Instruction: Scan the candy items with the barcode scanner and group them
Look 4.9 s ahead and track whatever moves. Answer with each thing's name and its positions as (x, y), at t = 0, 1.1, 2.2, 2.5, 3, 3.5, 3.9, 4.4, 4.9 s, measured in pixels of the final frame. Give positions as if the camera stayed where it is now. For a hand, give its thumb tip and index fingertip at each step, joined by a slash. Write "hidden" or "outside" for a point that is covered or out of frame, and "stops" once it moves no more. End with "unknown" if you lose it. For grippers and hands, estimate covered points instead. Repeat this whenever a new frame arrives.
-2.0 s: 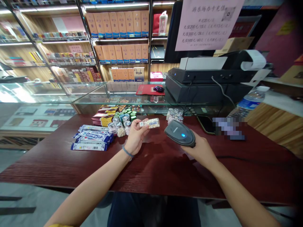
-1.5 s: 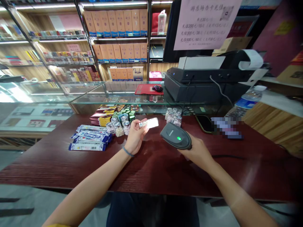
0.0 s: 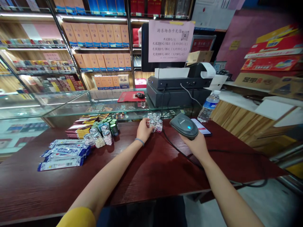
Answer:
gray handheld barcode scanner: (184, 125) (165, 131) (157, 136) (159, 136) (159, 136) (157, 138) (152, 145) (162, 133) (181, 125)
small clear bottle of pink candy: (107, 137) (107, 138) (113, 136) (111, 139) (110, 138) (117, 131) (120, 132) (118, 129) (146, 132)
left hand: (154, 128)/(150, 121) (105, 133)/(106, 127) (103, 131)/(108, 124) (104, 132)/(109, 126) (107, 135)/(109, 131) (114, 136)/(109, 131) (118, 136)/(112, 132) (115, 133)/(112, 128) (148, 134)/(145, 127)
right hand: (179, 134)/(181, 124) (165, 140)/(164, 132) (157, 144)/(155, 136) (157, 145)/(156, 134) (157, 144)/(156, 133) (156, 145)/(154, 137) (153, 152)/(150, 146) (159, 143)/(158, 132) (178, 134)/(179, 126)

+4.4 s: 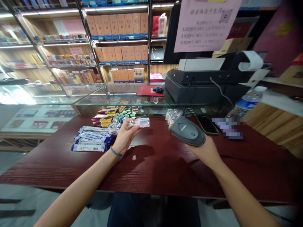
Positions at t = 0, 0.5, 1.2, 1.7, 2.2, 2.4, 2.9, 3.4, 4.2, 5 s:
gray handheld barcode scanner: (188, 131) (211, 125) (215, 127) (215, 127) (196, 126) (187, 128) (179, 132) (182, 133) stops
small clear bottle of pink candy: (141, 122) (168, 128) (181, 128) stops
small clear bottle of yellow candy: (119, 131) (119, 131) (119, 131) (119, 131) (119, 131) (119, 131) (120, 131) (132, 130) (150, 128) (151, 128)
left hand: (139, 126)/(134, 121) (170, 130)/(166, 122) (181, 129)/(180, 123) (178, 128)/(176, 120) (119, 117)/(118, 114) (119, 122)/(119, 117) (122, 129)/(123, 125) (126, 121)/(128, 119) (146, 123)/(150, 120) (149, 127)/(144, 119)
right hand: (183, 141)/(183, 129) (206, 135)/(207, 125) (209, 136)/(211, 128) (209, 136)/(210, 127) (192, 135)/(193, 125) (184, 137)/(183, 128) (178, 141)/(176, 133) (179, 142)/(179, 134) (182, 141)/(180, 130) (181, 143)/(180, 132)

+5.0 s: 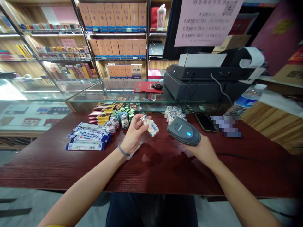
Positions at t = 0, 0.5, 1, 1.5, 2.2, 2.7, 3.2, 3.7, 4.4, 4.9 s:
gray handheld barcode scanner: (184, 131) (181, 135) (184, 133) (209, 124) (223, 135) (223, 130) (195, 124) (186, 129) stops
small clear bottle of yellow candy: (151, 126) (150, 121) (151, 122) (168, 132) (175, 126) stops
small clear bottle of pink candy: (110, 127) (110, 127) (110, 127) (110, 127) (110, 127) (110, 127) (110, 127) (110, 127) (137, 124) (154, 122)
left hand: (149, 125)/(143, 117) (149, 125)/(140, 118) (149, 126)/(142, 117) (167, 135)/(167, 122) (174, 128)/(171, 121) (161, 123)/(160, 115) (114, 120)/(111, 115) (113, 130)/(108, 123) (133, 123)/(134, 116) (152, 124)/(147, 111)
right hand: (181, 141)/(180, 130) (181, 143)/(177, 130) (182, 143)/(180, 131) (202, 133)/(203, 123) (214, 145)/(216, 136) (212, 140)/(215, 129) (190, 135)/(191, 125) (182, 138)/(183, 130) (183, 139)/(182, 130) (183, 140)/(181, 128)

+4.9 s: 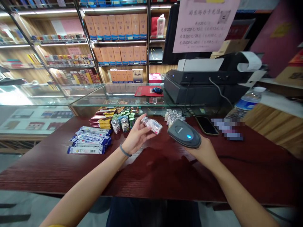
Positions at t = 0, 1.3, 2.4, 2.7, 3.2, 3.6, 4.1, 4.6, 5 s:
gray handheld barcode scanner: (185, 134) (188, 131) (219, 125) (218, 126) (209, 128) (190, 124) (189, 131) (190, 130) (188, 132)
small clear bottle of pink candy: (153, 125) (151, 128) (185, 132) stops
small clear bottle of yellow candy: (125, 124) (125, 124) (125, 124) (125, 124) (125, 124) (125, 124) (126, 125) (137, 130) (143, 129)
left hand: (151, 128)/(146, 114) (152, 130)/(146, 118) (187, 139)/(188, 129) (188, 139)/(188, 128) (136, 117)/(137, 111) (125, 121)/(126, 115) (126, 126)/(129, 123) (132, 124)/(132, 118) (136, 124)/(138, 116)
right hand: (182, 143)/(181, 131) (185, 141)/(185, 130) (211, 136)/(211, 129) (210, 136)/(211, 131) (201, 137)/(203, 127) (184, 135)/(183, 127) (183, 141)/(183, 133) stops

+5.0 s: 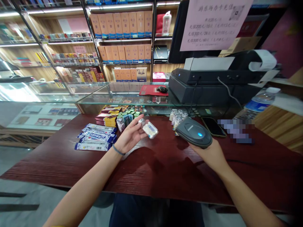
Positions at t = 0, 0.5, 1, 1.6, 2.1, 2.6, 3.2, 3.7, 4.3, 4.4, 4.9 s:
gray handheld barcode scanner: (195, 132) (186, 144) (183, 149) (213, 124) (248, 145) (247, 148) (235, 135) (203, 125) (206, 127) (206, 127) (201, 131)
small clear bottle of yellow candy: (149, 129) (147, 129) (146, 128) (168, 139) (183, 135) stops
small clear bottle of pink candy: (121, 124) (121, 124) (121, 124) (121, 124) (121, 124) (121, 124) (120, 124) (120, 124) (128, 124) (132, 123) (145, 126)
left hand: (142, 123)/(144, 115) (143, 122)/(147, 116) (143, 121)/(146, 116) (171, 140)/(166, 133) (185, 136)/(181, 129) (186, 134)/(182, 128) (138, 111)/(135, 107) (123, 124)/(121, 118) (124, 120)/(122, 115) (127, 119)/(126, 113) (139, 126)/(138, 119)
right hand: (189, 142)/(189, 134) (185, 152)/(181, 141) (185, 156)/(179, 146) (205, 134)/(206, 133) (231, 155)/(233, 145) (229, 157)/(239, 160) (218, 144)/(223, 136) (193, 134)/(198, 133) (195, 137)/(198, 131) (194, 137)/(197, 131) (192, 141)/(194, 131)

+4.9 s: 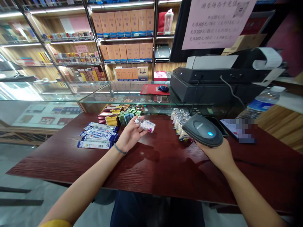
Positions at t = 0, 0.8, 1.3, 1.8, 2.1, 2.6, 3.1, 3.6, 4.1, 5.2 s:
gray handheld barcode scanner: (203, 131) (188, 139) (187, 143) (193, 139) (214, 124) (220, 118) (255, 131) (258, 133) (239, 127) (187, 130)
small clear bottle of pink candy: (146, 125) (149, 126) (147, 124) (148, 125) (163, 144) (191, 144) (195, 137) (195, 136) (195, 137) hidden
left hand: (140, 125)/(139, 118) (144, 127)/(141, 121) (143, 126)/(138, 121) (144, 126)/(140, 120) (162, 143)/(158, 135) (190, 146)/(192, 137) (194, 141)/(196, 133) (193, 142)/(196, 128) (146, 124)/(148, 123) (138, 123)/(140, 116)
right hand: (193, 140)/(196, 130) (188, 148)/(185, 135) (188, 150)/(183, 140) (190, 147)/(189, 132) (203, 133)/(207, 121) (211, 129)/(212, 123) (236, 138)/(236, 136) (237, 140)/(238, 137) (220, 137)/(226, 142) (182, 139)/(181, 134)

